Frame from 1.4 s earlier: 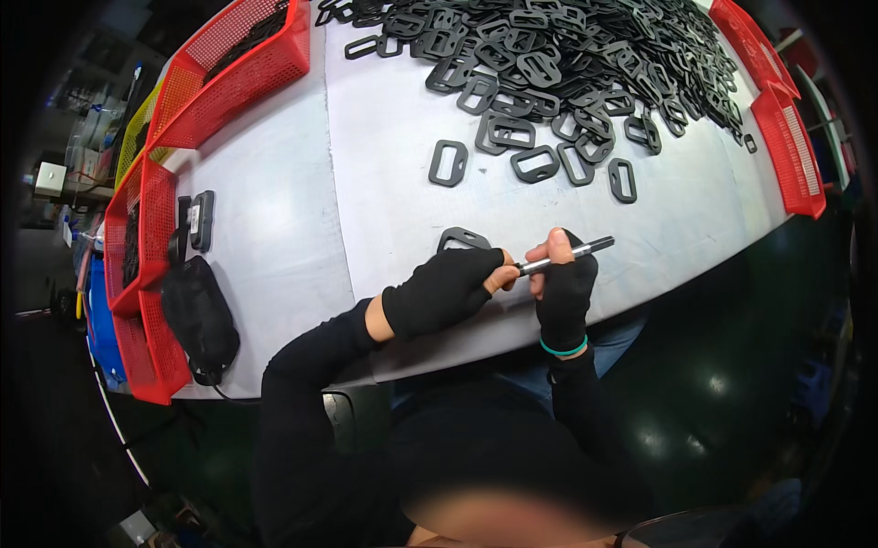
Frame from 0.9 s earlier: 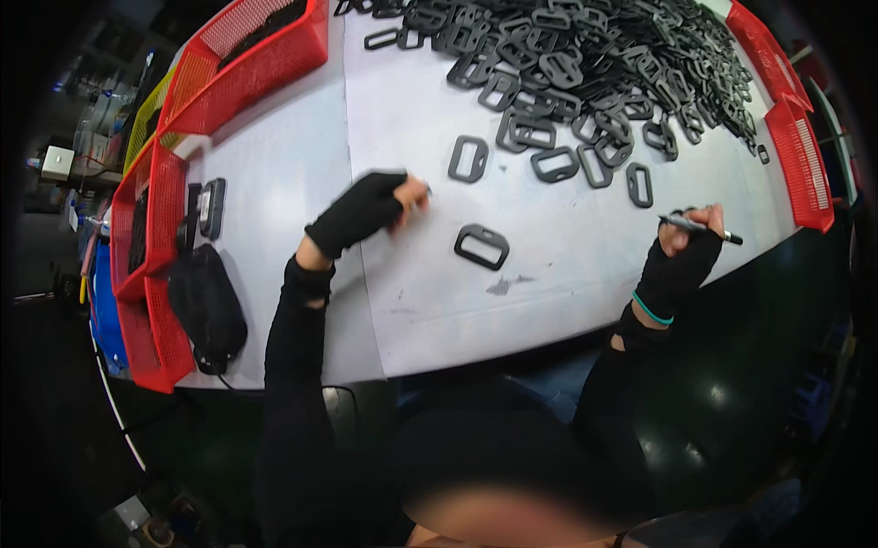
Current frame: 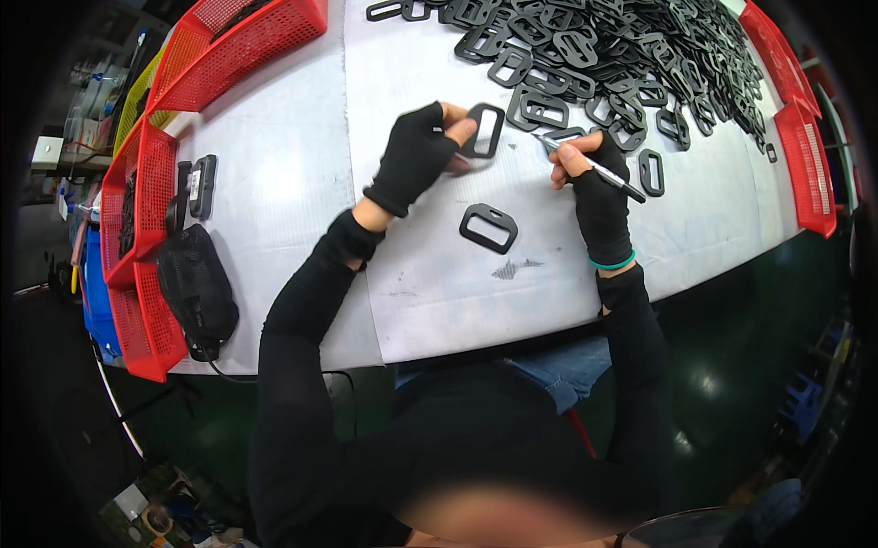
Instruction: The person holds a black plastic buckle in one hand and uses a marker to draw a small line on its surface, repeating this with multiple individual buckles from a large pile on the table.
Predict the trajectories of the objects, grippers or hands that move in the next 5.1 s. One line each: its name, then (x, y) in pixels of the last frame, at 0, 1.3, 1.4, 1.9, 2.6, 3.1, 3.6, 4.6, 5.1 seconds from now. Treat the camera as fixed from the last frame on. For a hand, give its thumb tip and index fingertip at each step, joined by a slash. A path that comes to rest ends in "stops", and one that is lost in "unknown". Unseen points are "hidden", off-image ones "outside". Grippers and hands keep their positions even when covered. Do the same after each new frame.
silver and black marker: (590, 166) (556, 183) (556, 183) (558, 187) (556, 187) (592, 177) (585, 177) (561, 189) (562, 204)
black plastic buckle: (481, 132) (481, 144) (480, 144) (488, 153) (492, 154) (473, 160) (482, 156) (494, 150) (509, 168)
left hand: (471, 123)/(470, 124) (487, 164)/(471, 160) (486, 165)/(471, 159) (493, 176)/(480, 169) (492, 178)/(481, 170) (471, 148)/(451, 140) (476, 155)/(474, 144) (493, 164)/(479, 157) (499, 187)/(494, 177)
right hand: (568, 148)/(567, 150) (522, 167)/(531, 168) (521, 167)/(531, 168) (523, 168)/(535, 171) (522, 170)/(532, 172) (559, 156)/(569, 163) (552, 159)/(562, 162) (527, 173)/(538, 176) (525, 182)/(540, 182)

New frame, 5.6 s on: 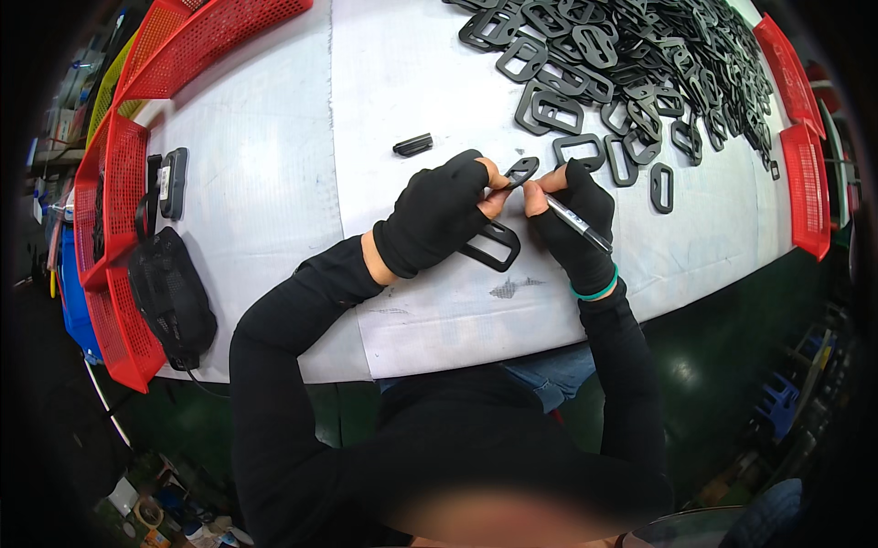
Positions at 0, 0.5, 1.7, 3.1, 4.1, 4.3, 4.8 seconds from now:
silver and black marker: (567, 216) (608, 199) (571, 276) (571, 281) (571, 282) (571, 280) (598, 273)
black plastic buckle: (516, 175) (482, 166) stops
black plastic buckle: (491, 244) (491, 244) (518, 209) (529, 238) (530, 243) (529, 235) (504, 241)
left hand: (500, 196)/(498, 185) (476, 182)/(435, 179) (501, 227)/(491, 218) (501, 252)/(502, 239) (493, 255)/(504, 242) (502, 248)/(497, 239) (491, 245)/(473, 232)
right hand: (529, 189)/(545, 190) (574, 169)/(585, 179) (542, 249)/(553, 252) (539, 251)/(550, 256) (539, 254)/(552, 257) (541, 252)/(555, 257) (574, 243)/(585, 250)

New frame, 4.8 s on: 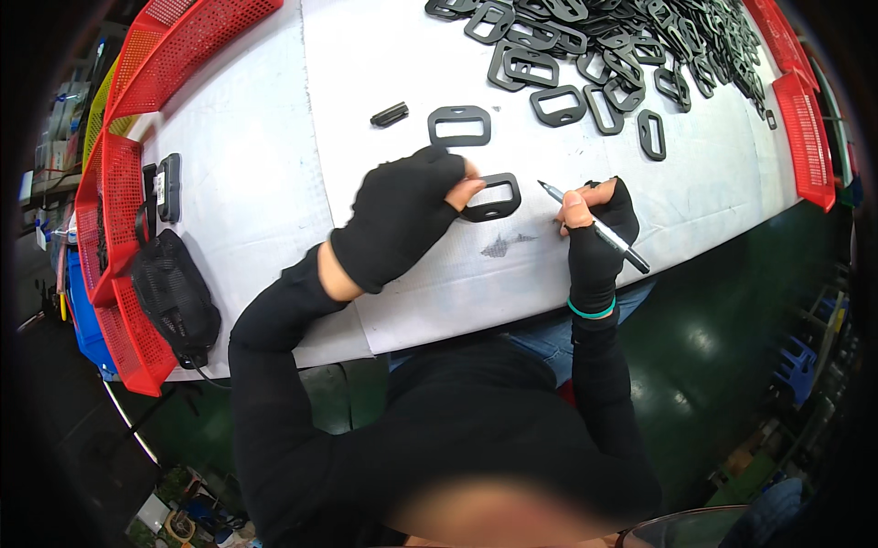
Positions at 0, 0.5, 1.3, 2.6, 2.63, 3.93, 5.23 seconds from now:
silver and black marker: (594, 225) (593, 224) (561, 227) (579, 202) (580, 202) (620, 196) (593, 208)
black plastic buckle: (490, 197) (499, 155) (502, 166) (520, 208) (520, 208) (463, 172) hidden
black plastic buckle: (558, 105) (558, 105) (558, 105) (558, 105) (558, 105) (558, 105) (542, 143)
left hand: (478, 204)/(460, 194) (487, 160)/(479, 155) (491, 183)/(475, 181) (476, 214)/(501, 202) (476, 214)/(501, 202) (431, 148)/(419, 153) (531, 148)/(512, 136)
right hand: (565, 195)/(578, 203) (565, 195)/(577, 203) (528, 203)/(539, 207) (543, 183)/(553, 194) (542, 183)/(553, 194) (606, 163)/(606, 183) (569, 184)/(573, 184)

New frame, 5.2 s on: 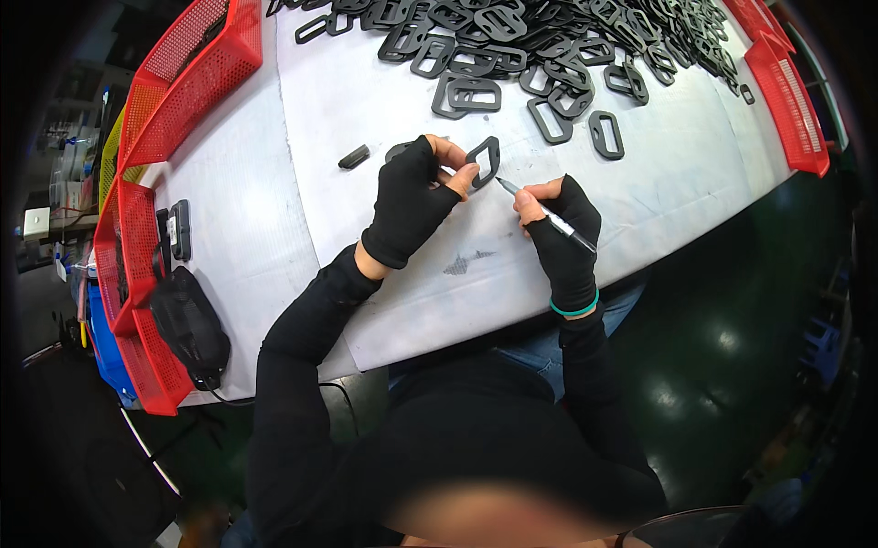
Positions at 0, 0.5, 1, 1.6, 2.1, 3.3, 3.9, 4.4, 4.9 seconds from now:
silver and black marker: (549, 216) (544, 212) (549, 218) (549, 230) (548, 230) (574, 217) (558, 223) (559, 223) (562, 236)
black plastic buckle: (481, 163) (479, 161) (489, 170) (498, 184) (499, 186) (497, 159) (489, 174) (491, 177) (507, 193)
left hand: (477, 170)/(461, 161) (472, 171)/(462, 160) (482, 186)/(474, 172) (484, 214)/(484, 201) (484, 215)/(484, 203) (486, 163)/(481, 154) (483, 191)/(473, 182) (485, 193)/(475, 182) (486, 222)/(489, 207)
right hand: (520, 197)/(527, 197) (515, 193)/(522, 194) (520, 196)/(528, 198) (516, 202)/(524, 201) (515, 203)/(523, 202) (551, 191)/(557, 196) (530, 199)/(539, 204) stops

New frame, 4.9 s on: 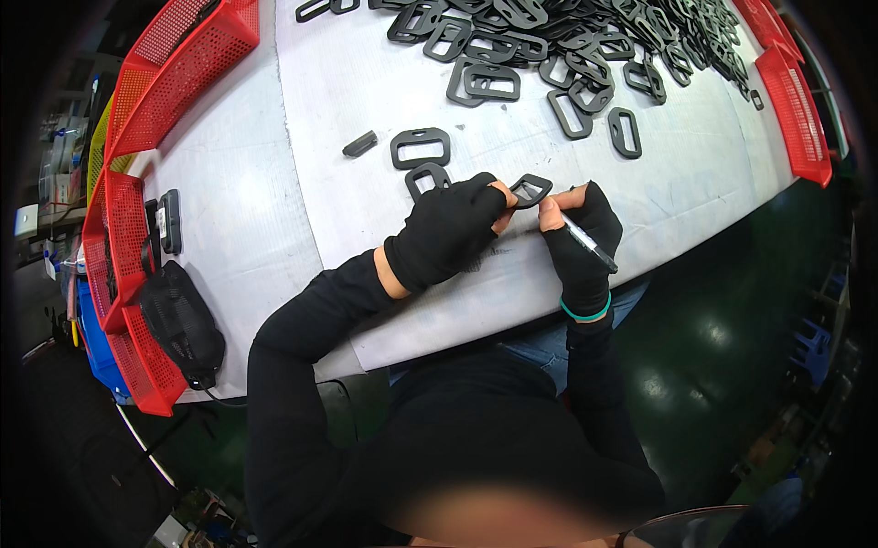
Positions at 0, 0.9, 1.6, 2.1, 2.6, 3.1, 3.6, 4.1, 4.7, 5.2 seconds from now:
silver and black marker: (579, 236) (587, 226) (583, 218) (581, 222) (573, 224) (574, 225) (574, 240) (574, 243) (587, 231) (591, 228)
black plastic buckle: (528, 190) (434, 171) (393, 206) stops
black plastic buckle: (491, 82) (491, 82) (499, 51) (507, 174) (511, 176) (512, 177) (524, 195) (526, 198) (507, 181) (491, 179)
left hand: (500, 217)/(505, 203) (426, 148)/(424, 151) (498, 78)/(506, 73) (498, 181)/(492, 181) (506, 189)/(496, 180) (507, 192)/(498, 181) (503, 218)/(505, 203) (500, 225)/(509, 207) (506, 203)/(489, 189) (479, 171)/(505, 151)
right hand: (543, 200)/(555, 205) (557, 200)/(570, 207) (557, 193)/(567, 199) (552, 194)/(562, 202) (543, 198)/(554, 206) (545, 197)/(556, 205) (538, 207)/(551, 215) (537, 207)/(549, 216) (556, 202)/(567, 212) (562, 199)/(574, 209)

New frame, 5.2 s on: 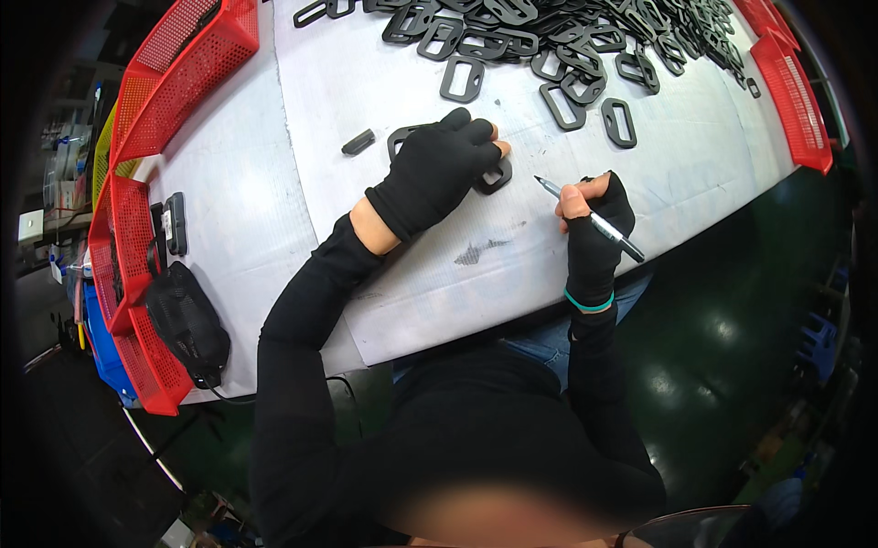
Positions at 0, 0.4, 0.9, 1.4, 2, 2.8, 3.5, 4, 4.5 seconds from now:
silver and black marker: (591, 216) (586, 211) (568, 186) (710, 360) outside (580, 190) (563, 179) (567, 184) (570, 195)
black plastic buckle: (491, 171) (490, 168) (466, 136) (476, 141) (460, 140) (483, 134) (491, 136) (503, 146) (516, 159)
left hand: (479, 164)/(504, 144) (486, 162)/(492, 142) (446, 164)/(441, 142) (478, 151)/(463, 138) (439, 145)/(439, 135) (469, 150)/(458, 143) (484, 160)/(474, 155) (491, 169)/(481, 163) (484, 185)/(491, 170)
right hand: (562, 188)/(574, 199) (562, 184)/(570, 182) (555, 157)/(561, 169) (743, 348)/(715, 283) unknown

